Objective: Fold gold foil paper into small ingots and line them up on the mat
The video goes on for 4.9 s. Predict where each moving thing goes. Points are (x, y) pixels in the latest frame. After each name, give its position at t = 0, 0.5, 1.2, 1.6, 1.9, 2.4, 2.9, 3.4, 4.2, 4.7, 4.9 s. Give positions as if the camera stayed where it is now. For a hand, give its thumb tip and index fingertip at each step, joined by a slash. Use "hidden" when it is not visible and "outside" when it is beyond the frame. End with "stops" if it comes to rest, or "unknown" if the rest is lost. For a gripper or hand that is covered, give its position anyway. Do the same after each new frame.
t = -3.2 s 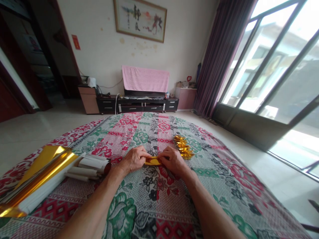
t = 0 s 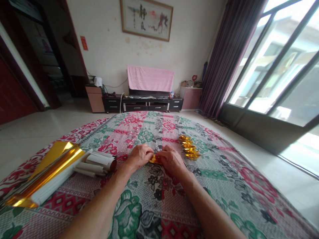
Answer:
right hand: (161, 156)/(156, 157) (161, 157)/(156, 159) (159, 156)/(152, 153) (160, 156)/(154, 154) (161, 156)/(156, 156) (161, 155)/(155, 156) (161, 155)/(154, 154) (169, 153)/(162, 152) (170, 155)/(165, 156) (164, 162)/(159, 159) (160, 162)/(156, 156)

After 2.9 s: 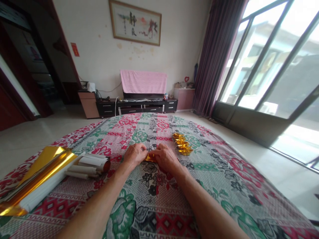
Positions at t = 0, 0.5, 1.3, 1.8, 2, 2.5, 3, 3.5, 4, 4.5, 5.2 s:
small gold foil sheet with white back: (149, 158) (152, 157) (152, 157) (149, 155) (150, 155) (150, 156) (152, 156) (151, 148) (154, 151) (153, 152) (150, 151)
left hand: (146, 152)/(145, 151) (145, 151)/(145, 151) (145, 152)/(145, 151) (144, 149)/(145, 151) (144, 150)/(145, 152) (145, 150)/(148, 151) (148, 154)/(151, 154) (148, 147)/(148, 149) (152, 151)/(152, 150) (152, 149)/(152, 150) (150, 147)/(149, 147)
right hand: (155, 154)/(149, 153) (163, 151)/(156, 151) (163, 152)/(158, 154) (157, 159)/(153, 157) (153, 160)/(150, 154) (157, 157)/(151, 154) (158, 152)/(153, 151) (157, 149)/(158, 137) (155, 146)/(156, 138) stops

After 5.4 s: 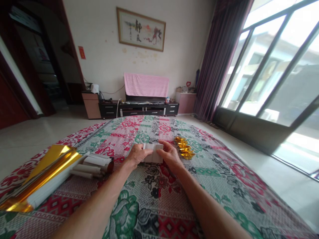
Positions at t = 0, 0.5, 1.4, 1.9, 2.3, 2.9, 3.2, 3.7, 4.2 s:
left hand: (153, 151)/(153, 150) (152, 150)/(152, 150) (153, 150)/(154, 148) (153, 152)/(155, 149) (155, 153)/(157, 150) (157, 152)/(157, 144) (154, 156)/(156, 144) (149, 156)/(153, 147) (151, 156)/(152, 156)
right hand: (157, 150)/(158, 141) (166, 142)/(159, 142) (157, 149)/(153, 146) (157, 150)/(154, 149) (157, 151)/(154, 150) (156, 149)/(155, 149) (157, 148)/(156, 147) (160, 154)/(157, 151) (160, 156)/(157, 150)

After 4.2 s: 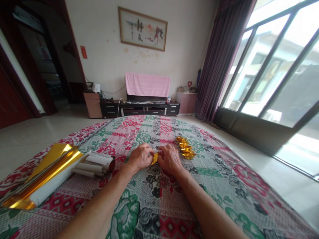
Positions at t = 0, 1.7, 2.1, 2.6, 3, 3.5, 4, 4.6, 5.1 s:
right hand: (161, 156)/(158, 150) (160, 156)/(158, 157) (161, 155)/(158, 157) (161, 152)/(160, 155) (162, 152)/(160, 155) (163, 153)/(160, 153) (165, 150)/(160, 153) (163, 151)/(161, 155) (162, 154)/(158, 153)

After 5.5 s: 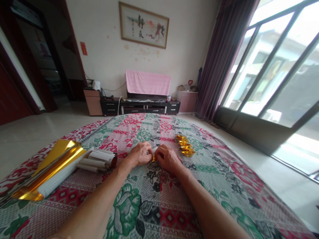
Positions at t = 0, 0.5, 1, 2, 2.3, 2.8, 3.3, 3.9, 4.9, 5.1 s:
right hand: (159, 155)/(156, 157) (156, 158)/(154, 158) (154, 159)/(155, 158) (156, 160)/(153, 159) (155, 156)/(154, 160) (156, 162)/(153, 161) (153, 160)/(152, 164) (155, 156)/(155, 160) stops

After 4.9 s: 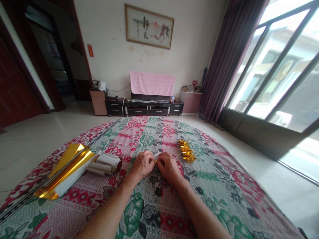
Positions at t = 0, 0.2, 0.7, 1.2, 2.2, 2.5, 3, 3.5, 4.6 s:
right hand: (159, 161)/(157, 164) (159, 162)/(157, 164) (160, 162)/(157, 164) (160, 162)/(157, 164) (159, 162)/(155, 164) (157, 161)/(155, 162) (162, 161)/(156, 162) (159, 160)/(157, 160) (164, 160)/(158, 155)

